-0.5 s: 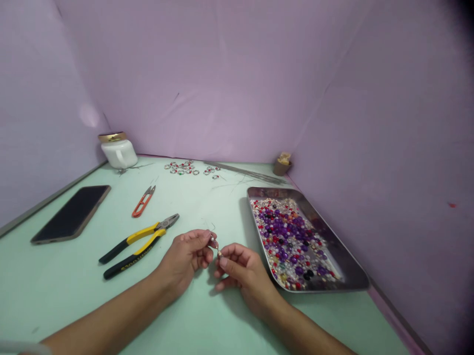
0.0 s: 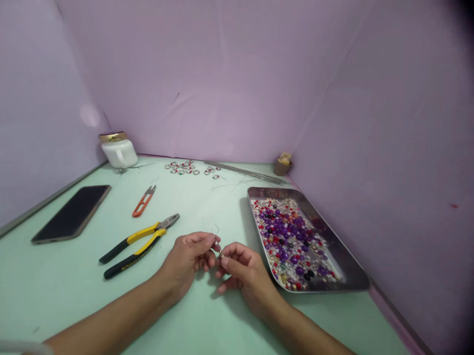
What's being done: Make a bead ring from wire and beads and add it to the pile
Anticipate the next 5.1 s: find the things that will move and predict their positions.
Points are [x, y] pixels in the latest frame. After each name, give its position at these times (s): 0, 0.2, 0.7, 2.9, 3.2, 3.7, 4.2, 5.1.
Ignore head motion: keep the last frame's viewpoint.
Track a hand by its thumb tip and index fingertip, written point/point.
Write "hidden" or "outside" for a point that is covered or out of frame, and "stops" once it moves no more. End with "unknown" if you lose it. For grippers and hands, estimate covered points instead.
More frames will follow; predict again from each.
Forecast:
wire threaded with beads: [218, 249] [218, 250] [217, 251] hidden [224, 241] stops
right hand: [220, 258]/[222, 258] [221, 258]/[222, 256] [220, 253]/[221, 260] [300, 225]/[279, 217] [296, 226]/[276, 217] [296, 227]/[275, 218] [297, 228]/[277, 218] [297, 230]/[276, 223]

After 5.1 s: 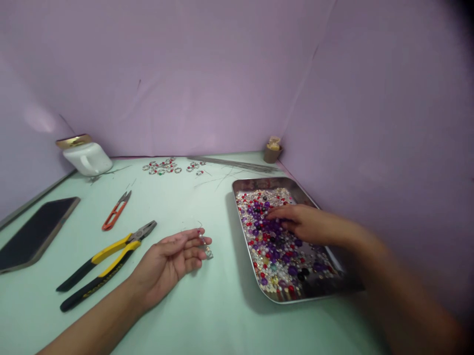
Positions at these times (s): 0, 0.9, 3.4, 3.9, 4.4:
right hand: [288, 226]/[265, 220] [306, 231]/[285, 235] [258, 211]/[254, 213] [259, 216]/[252, 215] [249, 216]/[248, 217]

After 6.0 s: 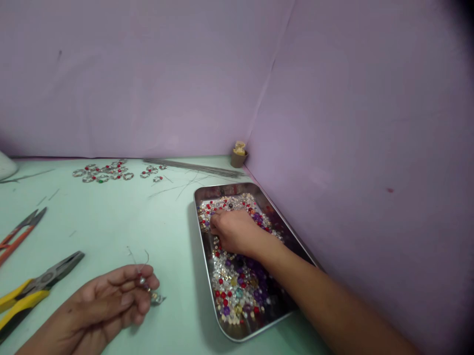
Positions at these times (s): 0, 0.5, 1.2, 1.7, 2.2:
right hand: [219, 229]/[220, 230] [241, 193]/[235, 192] [256, 233]/[258, 229] [255, 235]/[261, 236] [261, 244]/[260, 245]

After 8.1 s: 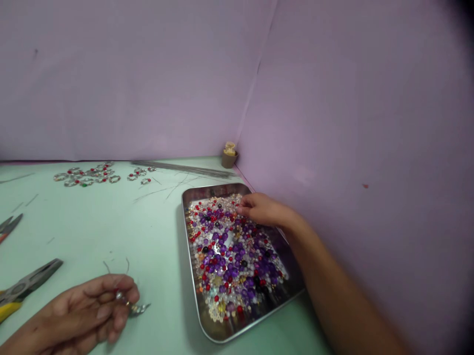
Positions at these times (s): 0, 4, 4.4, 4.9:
right hand: [241, 213]/[244, 217] [235, 198]/[234, 202] [236, 191]/[234, 194] [235, 192]/[227, 184]

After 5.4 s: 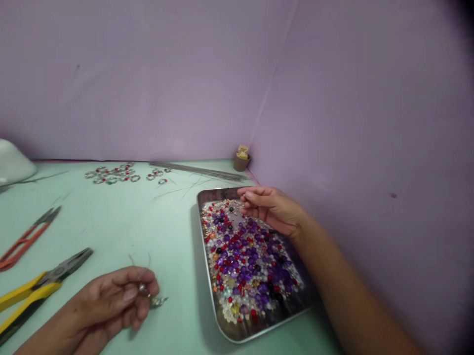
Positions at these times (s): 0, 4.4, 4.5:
wire threaded with beads: [150, 296] hidden [123, 273]
metal tray of beads: [250, 257] [229, 276] [222, 283]
right hand: [248, 196]/[244, 192] [251, 219]/[244, 195] [250, 228]/[241, 199]

